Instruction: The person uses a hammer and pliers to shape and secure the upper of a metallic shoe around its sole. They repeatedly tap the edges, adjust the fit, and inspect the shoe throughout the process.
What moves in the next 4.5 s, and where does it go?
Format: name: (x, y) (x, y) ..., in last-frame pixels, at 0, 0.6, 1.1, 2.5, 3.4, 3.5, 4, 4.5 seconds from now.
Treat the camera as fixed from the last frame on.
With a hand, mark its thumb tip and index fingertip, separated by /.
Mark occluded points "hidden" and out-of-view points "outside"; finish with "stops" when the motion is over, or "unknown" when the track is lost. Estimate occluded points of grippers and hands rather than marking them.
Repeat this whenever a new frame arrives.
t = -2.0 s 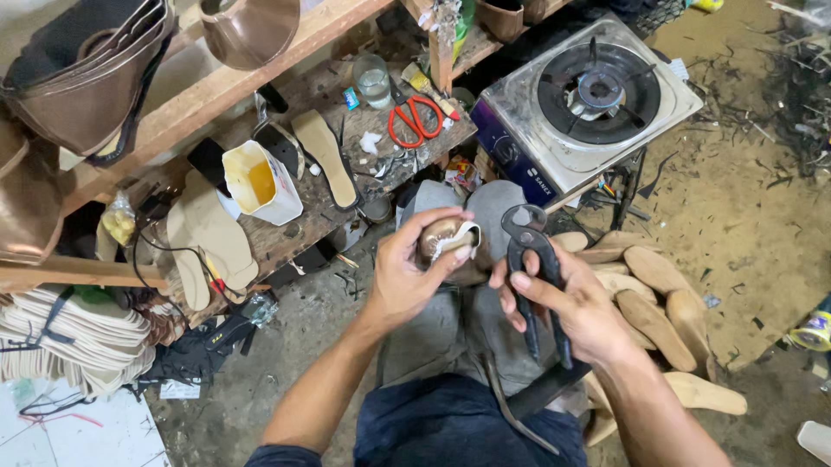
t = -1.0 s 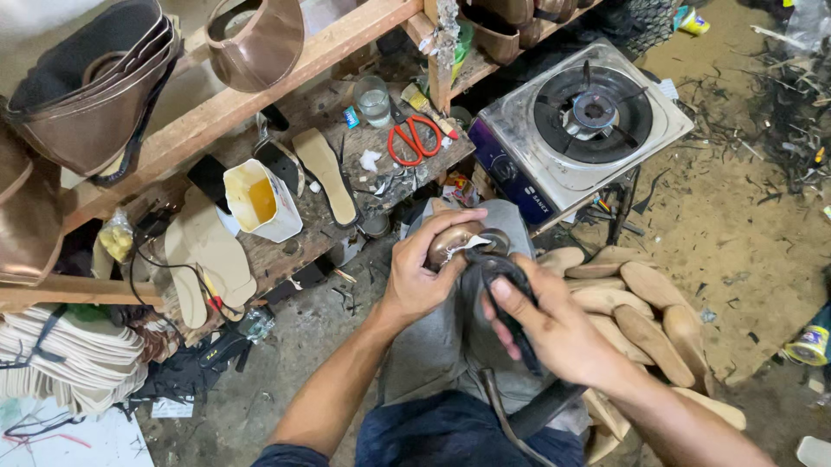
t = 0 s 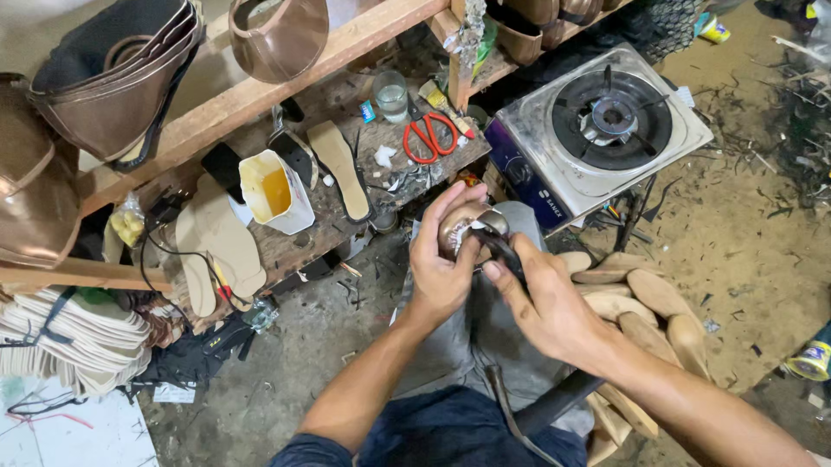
metallic bronze shoe on a last: (467, 230) (480, 231) (480, 231) (474, 244) (476, 242) (464, 243) (466, 239) (461, 245)
black metal pliers: (503, 250) (515, 235) (512, 237) (495, 264) (493, 296) (509, 266) (507, 236) (494, 289)
left hand: (474, 237)/(461, 186) (491, 236)/(490, 199) (496, 233)/(489, 192) (468, 242)/(474, 183) (450, 231)/(459, 166) (446, 238)/(459, 170) (462, 246)/(460, 178) (437, 251)/(442, 183)
right hand: (493, 267)/(506, 262) (523, 279)/(541, 258) (552, 264)/(548, 244) (517, 284)/(517, 260) (506, 330)/(512, 319) (494, 294)/(499, 281) (479, 242)/(497, 217) (491, 325)/(490, 321)

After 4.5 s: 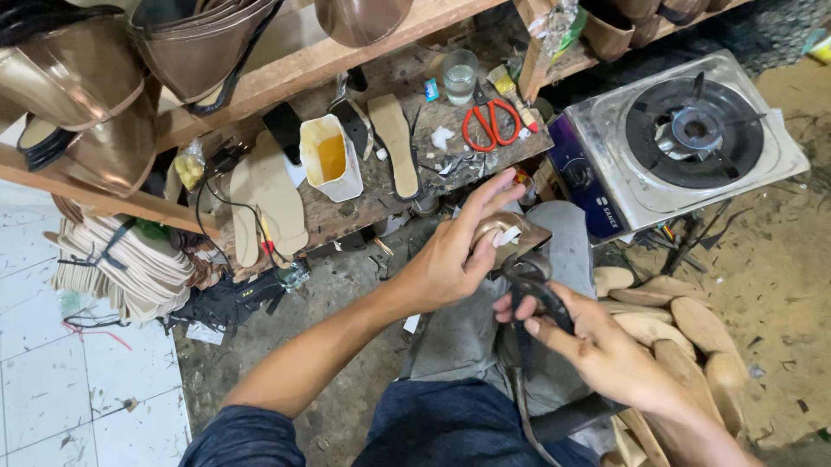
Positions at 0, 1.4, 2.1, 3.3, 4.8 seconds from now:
metallic bronze shoe on a last: (512, 239) (514, 244) (516, 248) (501, 244) (513, 282)
black metal pliers: (536, 289) (516, 275) (522, 282) (495, 296) (467, 376)
black-handled cobbler's hammer: (565, 420) (565, 420) (565, 420) (565, 420) (714, 411)
left hand: (485, 241)/(504, 172) (488, 249)/(509, 188) (486, 258)/(509, 207) (469, 266)/(488, 229) (527, 190)/(549, 231)
right hand: (528, 325)/(526, 321) (546, 302)/(540, 281) (515, 314)/(524, 304) (481, 308)/(499, 299) (696, 407)/(663, 351)

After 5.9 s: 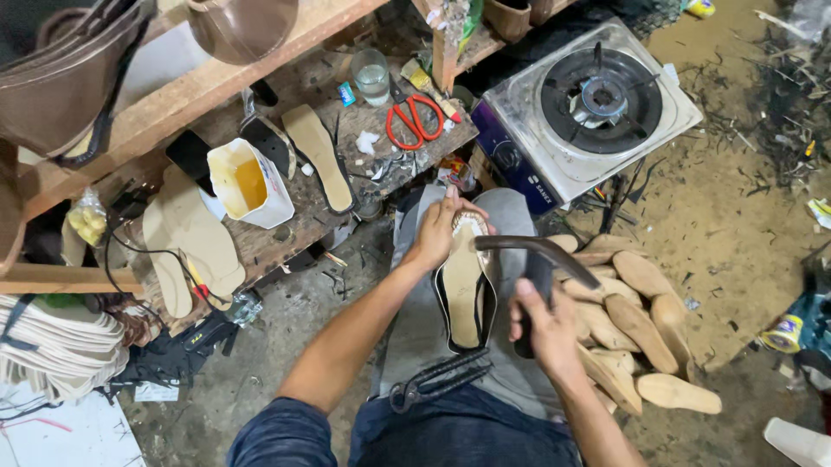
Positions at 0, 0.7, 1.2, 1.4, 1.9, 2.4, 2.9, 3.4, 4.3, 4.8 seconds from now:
black-handled cobbler's hammer: (536, 283) (534, 282) (542, 263) (675, 379) (523, 280) (600, 331) (528, 401) (546, 382) stops
black smartphone: (190, 153) (190, 153) (190, 153) (190, 153) (190, 153) (190, 153) (190, 153) (188, 147) (272, 305) (495, 309)
left hand: (450, 188)/(485, 218) (455, 190)/(483, 218) (456, 189)/(487, 218) (457, 187)/(491, 223) (459, 187)/(493, 221) (455, 187)/(491, 222) (345, 254)/(361, 238) (211, 140)/(176, 149) (275, 315)/(249, 273) (512, 333)/(477, 274)
right hand: (535, 282)/(527, 277) (531, 276)/(522, 295) (523, 275)/(526, 278) (601, 345)/(595, 307) (506, 295)/(511, 279) (543, 301)/(530, 270) (548, 367)/(549, 357) (551, 308)/(548, 307) (476, 326)/(471, 314) (521, 342)/(486, 328)

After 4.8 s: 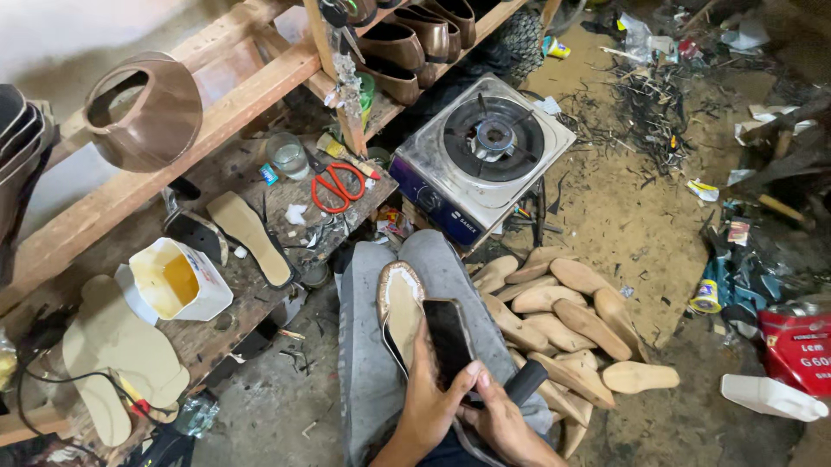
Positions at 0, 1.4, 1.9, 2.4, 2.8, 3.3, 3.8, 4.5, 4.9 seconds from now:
metallic bronze shoe on a last: (403, 318) (404, 335) (406, 339) (419, 323) (416, 322) (416, 327) stops
black-handled cobbler's hammer: (518, 388) (518, 388) (518, 388) (516, 406) (489, 299) (469, 298) (475, 308) (459, 283) (456, 272)
left hand: (471, 362)/(427, 313) (386, 284)/(387, 262) (397, 305)/(387, 277) (418, 282)/(411, 257) (410, 278)/(415, 252) (404, 278)/(412, 258) (407, 277)/(414, 259) (424, 296)/(420, 260) (423, 296)/(418, 261)

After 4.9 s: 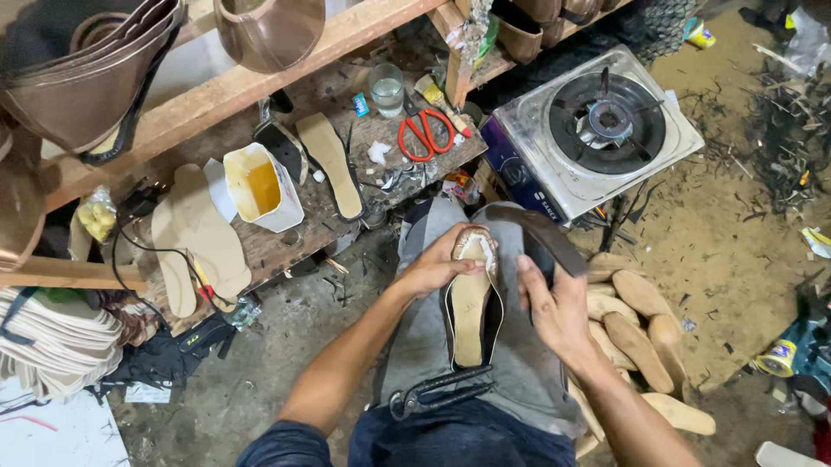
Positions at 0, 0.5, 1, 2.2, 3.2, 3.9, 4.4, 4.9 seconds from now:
metallic bronze shoe on a last: (473, 296) (473, 302) (476, 300) (457, 236) (441, 232) (428, 230) (427, 227) (429, 211)
black-handled cobbler's hammer: (538, 256) (496, 264) (552, 261) (540, 244) (579, 213) (556, 226) (507, 263) (527, 298)
left hand: (479, 267)/(483, 232) (482, 267)/(488, 233) (486, 271)/(489, 230) (472, 225)/(472, 193) (443, 220)/(444, 191) (416, 210)/(424, 184) (429, 214)/(416, 171) (437, 205)/(424, 160)
right hand: (517, 264)/(513, 258) (495, 274)/(506, 268) (535, 277)/(540, 248) (524, 266)/(527, 229) (542, 221)/(548, 221) (520, 230)/(518, 241) (498, 272)/(494, 252) (476, 273)/(484, 254)

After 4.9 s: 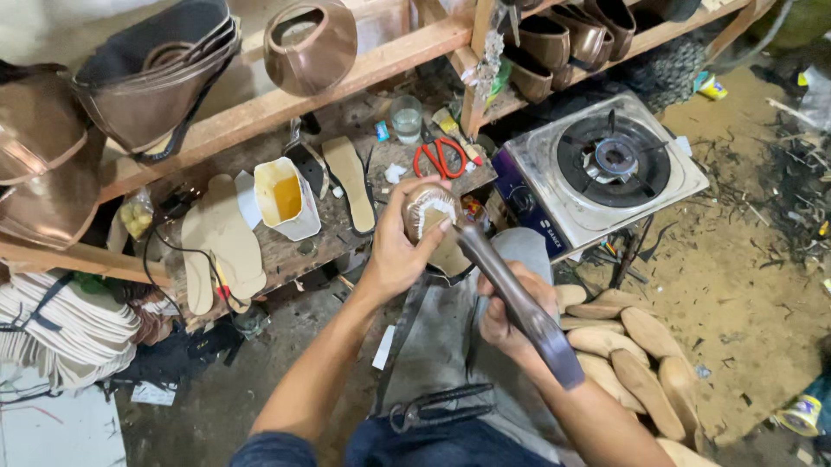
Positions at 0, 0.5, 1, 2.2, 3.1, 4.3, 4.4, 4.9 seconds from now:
metallic bronze shoe on a last: (435, 227) (426, 238) (505, 296) (468, 304) (478, 288) (480, 316) (490, 305) (482, 212)
black metal pliers: (439, 409) (439, 409) (439, 409) (439, 409) (501, 369) (459, 434) (459, 434) (437, 425)
black-handled cobbler's hammer: (514, 301) (523, 444) (544, 430) stops
left hand: (443, 222)/(433, 179) (421, 230)/(432, 203) (453, 255)/(473, 226) (483, 290)/(474, 233) (486, 276)/(483, 222) (482, 339)/(467, 290) (488, 327)/(503, 298) (493, 235)/(493, 175)
right hand: (475, 286)/(484, 270) (526, 417)/(530, 399) (527, 358)/(522, 317) (462, 378)/(465, 364) (480, 384)/(487, 384) (515, 343)/(518, 315) (509, 340)/(524, 313) (442, 450)/(448, 427)

